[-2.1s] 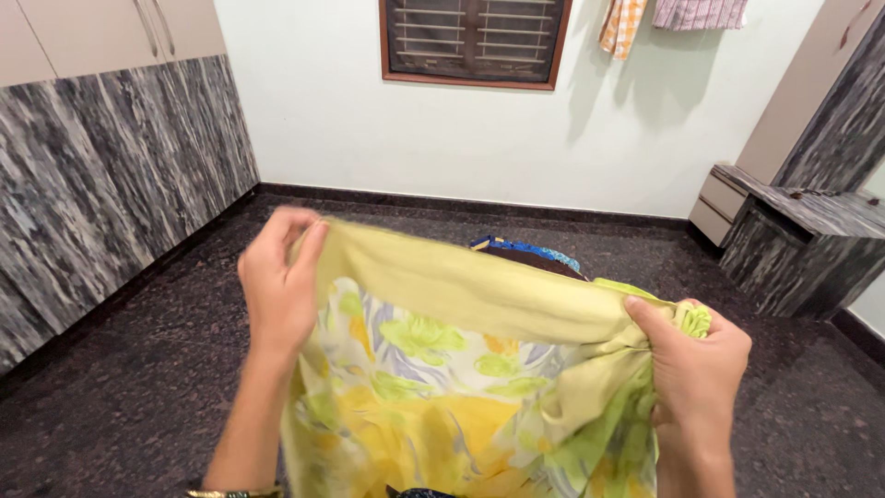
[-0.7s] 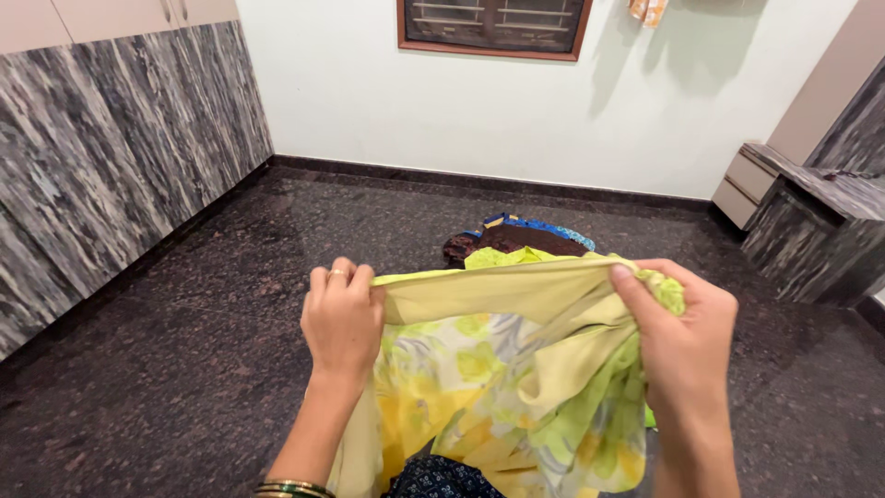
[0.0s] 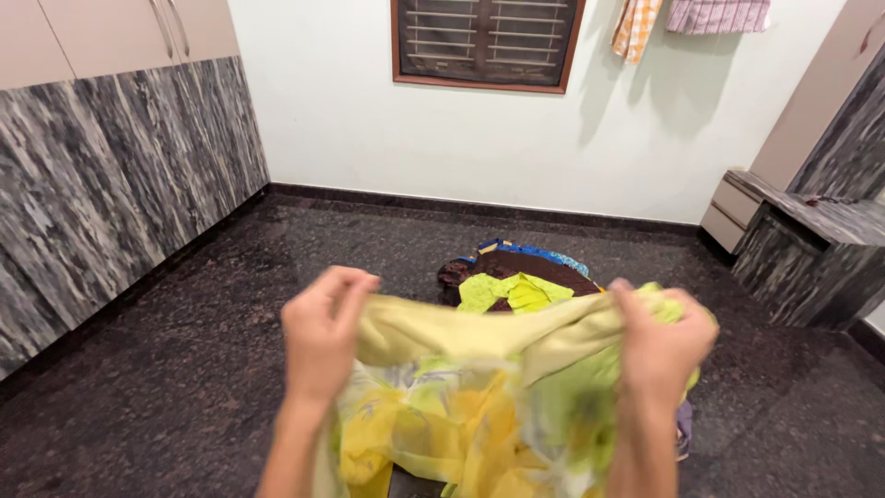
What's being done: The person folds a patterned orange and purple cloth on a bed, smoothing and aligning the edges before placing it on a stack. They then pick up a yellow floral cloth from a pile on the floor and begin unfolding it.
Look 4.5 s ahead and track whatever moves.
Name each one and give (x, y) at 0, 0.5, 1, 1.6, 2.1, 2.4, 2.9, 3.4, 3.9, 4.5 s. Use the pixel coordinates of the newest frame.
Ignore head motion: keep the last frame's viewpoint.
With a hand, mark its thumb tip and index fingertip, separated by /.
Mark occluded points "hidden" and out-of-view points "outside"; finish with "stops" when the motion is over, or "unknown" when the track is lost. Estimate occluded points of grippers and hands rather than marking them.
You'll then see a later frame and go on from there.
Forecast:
yellow floral cloth: (484, 394) (494, 441) (506, 415) (490, 409) (484, 426) (436, 392) (511, 432) (506, 413) (484, 396) (464, 399)
left hand: (368, 278)/(376, 283) (529, 354)/(533, 325) (448, 360)/(455, 312) (378, 334)/(362, 340) (342, 373)/(340, 381) (280, 261)/(283, 260) (528, 334)/(518, 343) (459, 333)/(454, 324) (339, 296)/(334, 291) (343, 277)/(344, 295)
right hand: (616, 287)/(628, 303) (516, 390)/(505, 344) (565, 356)/(564, 350) (624, 354)/(630, 344) (632, 356)/(636, 344) (577, 380)/(577, 368) (535, 364)/(545, 328) (566, 348)/(567, 344) (638, 333)/(647, 327) (618, 303)/(629, 302)

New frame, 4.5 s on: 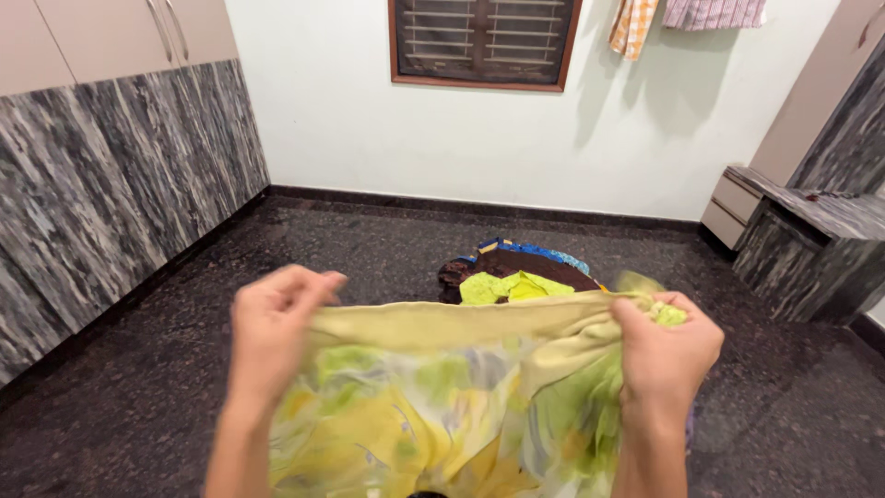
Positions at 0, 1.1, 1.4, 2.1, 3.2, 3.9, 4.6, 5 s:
yellow floral cloth: (463, 401) (492, 420) (486, 420) (488, 413) (517, 446) (498, 450) (493, 458) (497, 458)
left hand: (343, 280)/(344, 299) (474, 352)/(460, 341) (450, 349)/(441, 346) (350, 345)/(348, 341) (497, 379)/(496, 381) (505, 391)/(504, 392) (508, 387)/(512, 385) (518, 378)/(514, 372)
right hand: (615, 305)/(626, 304) (537, 342)/(538, 334) (550, 340)/(553, 333) (611, 333)/(620, 325) (565, 368)/(610, 374) (520, 391)/(544, 378) (515, 387)/(529, 374) (527, 394)/(541, 378)

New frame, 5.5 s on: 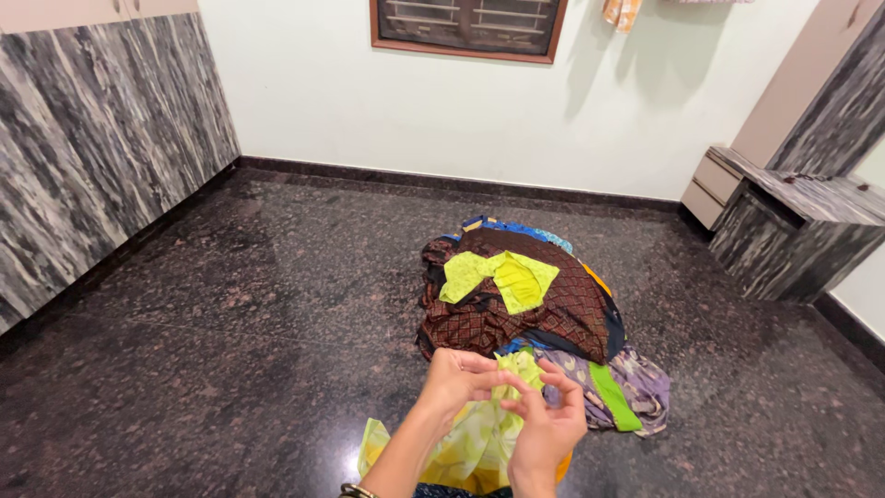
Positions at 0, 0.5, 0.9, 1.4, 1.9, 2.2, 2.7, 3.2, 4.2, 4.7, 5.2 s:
yellow floral cloth: (473, 443) (453, 393) (368, 394) (353, 419) (345, 397) (337, 387) (315, 399) (303, 406) (358, 403) (360, 416) (359, 421)
left hand: (503, 373)/(499, 371) (463, 286)/(463, 281) (394, 292)/(395, 283) (360, 301)/(361, 293) (297, 266)/(299, 259) (254, 254)/(257, 243) (219, 245)/(217, 234) (100, 260)/(98, 248) (122, 299)/(115, 290) (122, 322)/(115, 313) (133, 314)/(126, 307)
right hand: (521, 388)/(540, 376) (384, 413)/(382, 397) (295, 422)/(278, 402) (355, 367)/(361, 344) (404, 382)/(421, 361) (417, 371)/(419, 355) (368, 412)/(382, 372) (415, 368)/(415, 358) (519, 380)/(520, 372) (528, 378)/(527, 367) (521, 395)/(531, 387)

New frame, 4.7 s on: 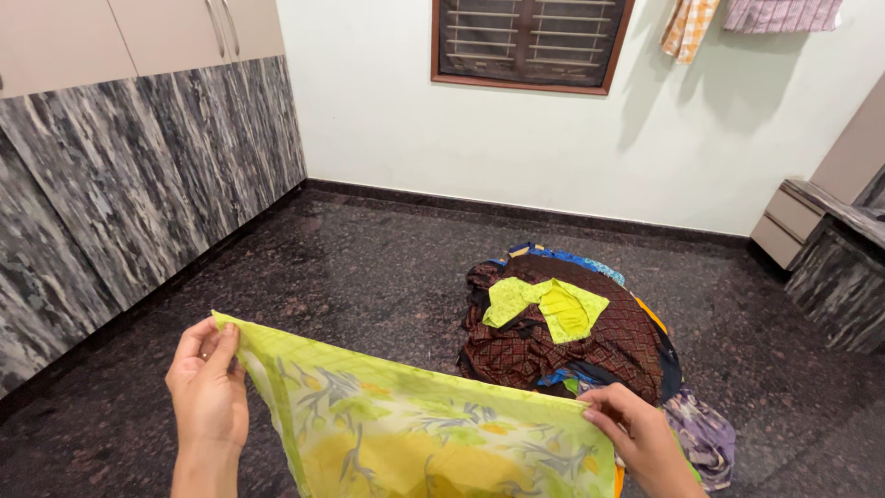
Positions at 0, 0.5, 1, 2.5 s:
yellow floral cloth: (422, 436) (421, 441) (428, 439) (493, 437)
left hand: (229, 329)/(224, 320) (238, 323)/(234, 316) (239, 344)/(233, 335) (509, 390)/(504, 394)
right hand: (587, 416)/(587, 405) (580, 434)/(589, 427) (598, 428)/(600, 416) (515, 396)/(512, 393)

